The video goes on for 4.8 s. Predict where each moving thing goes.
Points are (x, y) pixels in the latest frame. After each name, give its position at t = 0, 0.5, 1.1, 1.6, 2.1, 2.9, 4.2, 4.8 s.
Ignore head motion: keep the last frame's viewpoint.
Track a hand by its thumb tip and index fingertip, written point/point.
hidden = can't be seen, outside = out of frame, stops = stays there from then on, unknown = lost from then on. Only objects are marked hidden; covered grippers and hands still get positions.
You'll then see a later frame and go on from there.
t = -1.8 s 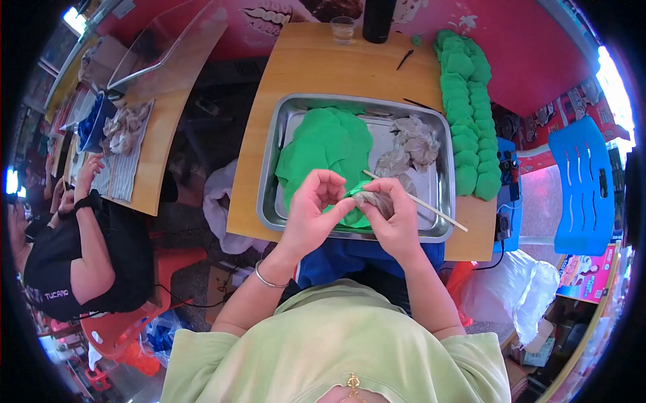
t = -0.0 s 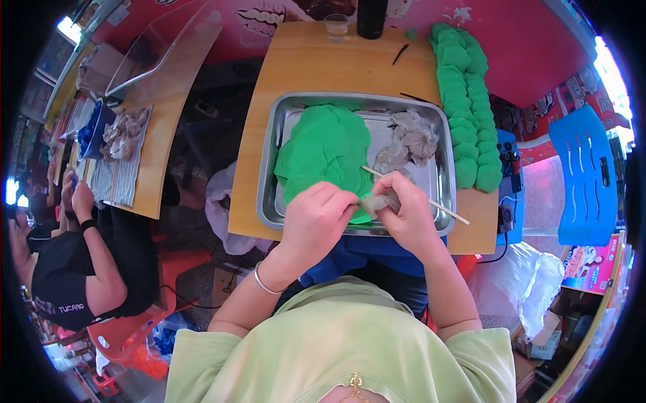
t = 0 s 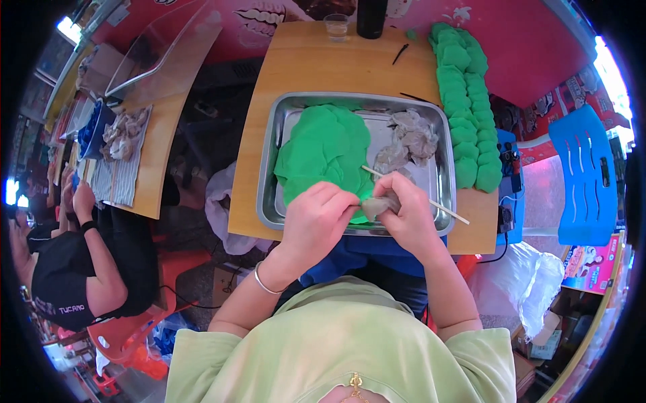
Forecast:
green fabric pouch: (360, 210) (354, 229) (372, 220) (376, 239) (376, 235) (357, 201) (358, 208) (356, 212)
beige stuffing wad: (380, 206) (383, 220) (387, 212) (390, 228) (409, 234) (388, 190) (369, 192) (364, 205)
left hand: (354, 207)/(354, 200) (357, 213)/(357, 207) (367, 221)/(368, 216) (378, 235)/(389, 206) (379, 232)/(386, 217) (362, 202)/(356, 192) (352, 196)/(350, 191) (350, 199)/(347, 195)
right hand: (382, 204)/(384, 191) (379, 228)/(371, 208) (391, 213)/(388, 190) (400, 234)/(378, 210) (413, 247)/(391, 223) (384, 195)/(385, 182) (378, 188)/(374, 178) (374, 205)/(366, 200)

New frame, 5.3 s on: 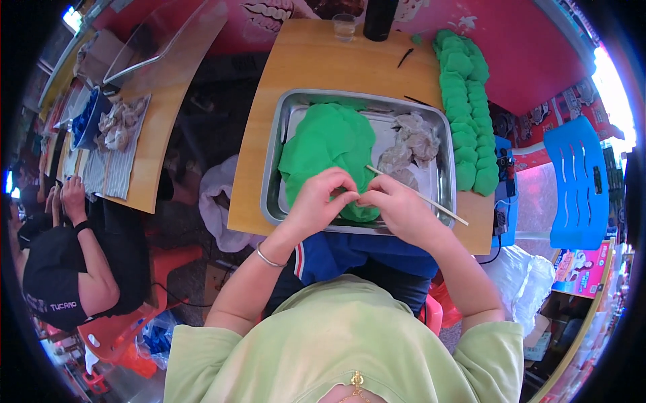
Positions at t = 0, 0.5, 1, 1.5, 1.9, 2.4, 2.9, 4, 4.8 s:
green fabric pouch: (359, 209) (368, 209) (366, 209) (362, 204) (367, 204) (367, 203) (368, 195) (362, 191) (365, 203)
left hand: (359, 194)/(355, 190) (368, 200)/(364, 193) (364, 203)/(363, 196) (365, 198)/(363, 192) (366, 183)/(363, 176) (372, 182)/(372, 176) (367, 177)/(366, 166) (373, 189)/(363, 170) (363, 190)/(363, 185)
right hand: (378, 211)/(368, 204) (394, 204)/(382, 197) (381, 194)/(381, 189) (374, 199)/(375, 189) (384, 185)/(388, 179) (380, 195)/(389, 173) (391, 193)/(388, 175) (384, 184)/(390, 177) (375, 193)/(381, 184)

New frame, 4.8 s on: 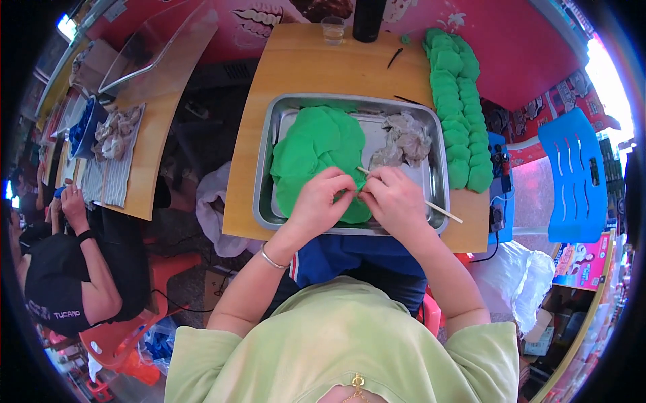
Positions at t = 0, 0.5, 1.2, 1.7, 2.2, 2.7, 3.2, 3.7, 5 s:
green fabric pouch: (356, 205) (358, 198) (384, 192) (431, 193) (411, 168) (425, 164) (435, 168) (425, 162) (355, 195)
wooden chopstick: (424, 201) (424, 201) (424, 201) (424, 201) (424, 201) (424, 201) (424, 201) (424, 201) (424, 186)
left hand: (353, 191)/(354, 187) (348, 193)/(354, 184) (377, 198)/(376, 185) (357, 135)/(415, 140) (341, 135)/(424, 134) (378, 136)/(419, 134) (418, 151)/(440, 140) (427, 168)/(436, 133) (363, 208)/(373, 172)
right hand: (366, 194)/(371, 185) (375, 194)/(375, 183) (394, 194)/(397, 183) (454, 156)/(446, 160) (406, 174)/(428, 147) (450, 146)/(446, 140) (441, 153)/(449, 138) (440, 169)/(455, 156) (436, 195)/(435, 183)

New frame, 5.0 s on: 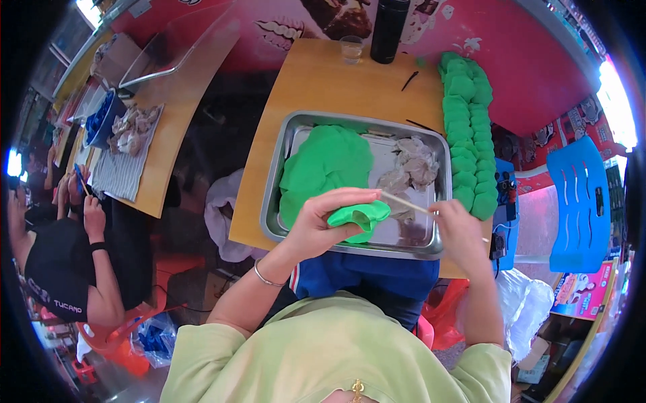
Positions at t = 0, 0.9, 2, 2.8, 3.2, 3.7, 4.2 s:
green fabric pouch: (359, 217) (355, 225) (344, 219) (355, 218) (335, 190) (344, 199) (356, 215)
wooden chopstick: (428, 212) (464, 230) (441, 219) (448, 213) (430, 203) (408, 219) (414, 226)
left hand: (366, 229)/(378, 196) (353, 235)/(375, 206) (357, 231)/(367, 201) (362, 231)/(373, 203) (329, 181)/(342, 167) (333, 181)/(354, 179) (354, 199)/(363, 215)
right hand: (439, 221)/(438, 210) (457, 247)/(452, 244) (450, 235)/(441, 230) (465, 226)/(451, 214) (446, 211)/(442, 196) (395, 213)/(398, 200) (379, 190)/(381, 204)

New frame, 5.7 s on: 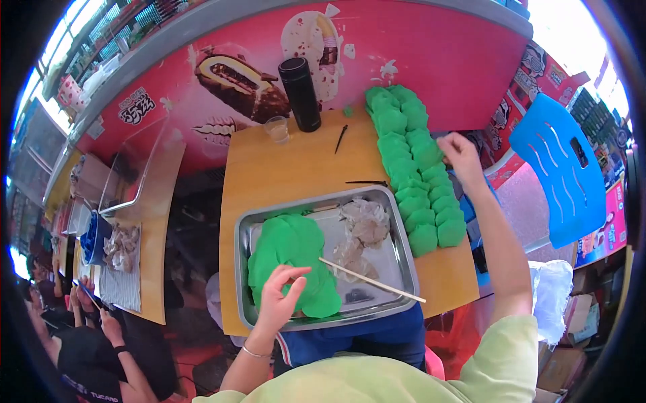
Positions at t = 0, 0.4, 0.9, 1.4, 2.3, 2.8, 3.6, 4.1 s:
green fabric pouch: (428, 154) (417, 126) stops
green fabric pouch: hidden hidden hidden hidden hidden hidden (278, 280) (283, 297)
left hand: (308, 277)/(313, 268) (298, 276)/(301, 269) (309, 282)/(313, 272) (506, 361)/(517, 348) (518, 374)/(526, 367) outside outside (294, 313)/(288, 302)
right hand: (436, 148)/(436, 153) (427, 112)/(427, 119) (427, 115)/(432, 114) (440, 155)/(438, 136) (433, 263)/(425, 251) (374, 286)/(365, 276) (280, 291)/(274, 281) (302, 300)/(296, 296)

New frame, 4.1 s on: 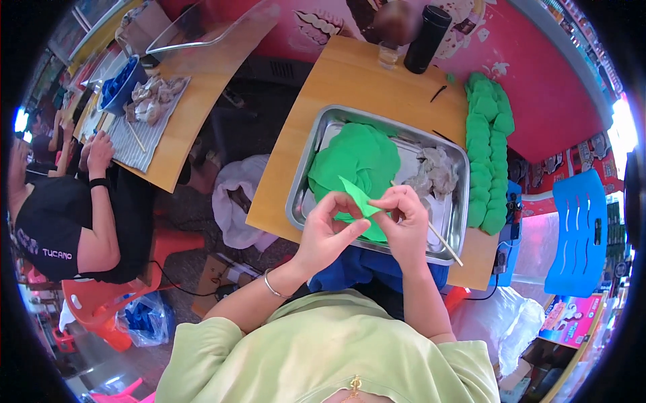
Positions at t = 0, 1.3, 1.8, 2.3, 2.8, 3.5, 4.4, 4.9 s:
green fabric pouch: (360, 199) (365, 200) (365, 200) (367, 197) (369, 197) (368, 202) (371, 191) (375, 189)
left hand: (368, 220)/(364, 206) (370, 214)/(366, 207) (372, 209)/(374, 202) (368, 205)/(356, 187) (358, 192)/(360, 189) (370, 204)/(366, 203) (371, 206)/(366, 201) (372, 191)/(371, 190)
right hand: (375, 210)/(376, 203) (379, 211)/(383, 203) (382, 204)/(390, 194) (379, 202)/(382, 193) (379, 203)/(383, 199) (384, 200)/(390, 187) (385, 197)/(387, 186) (389, 191)/(395, 183)

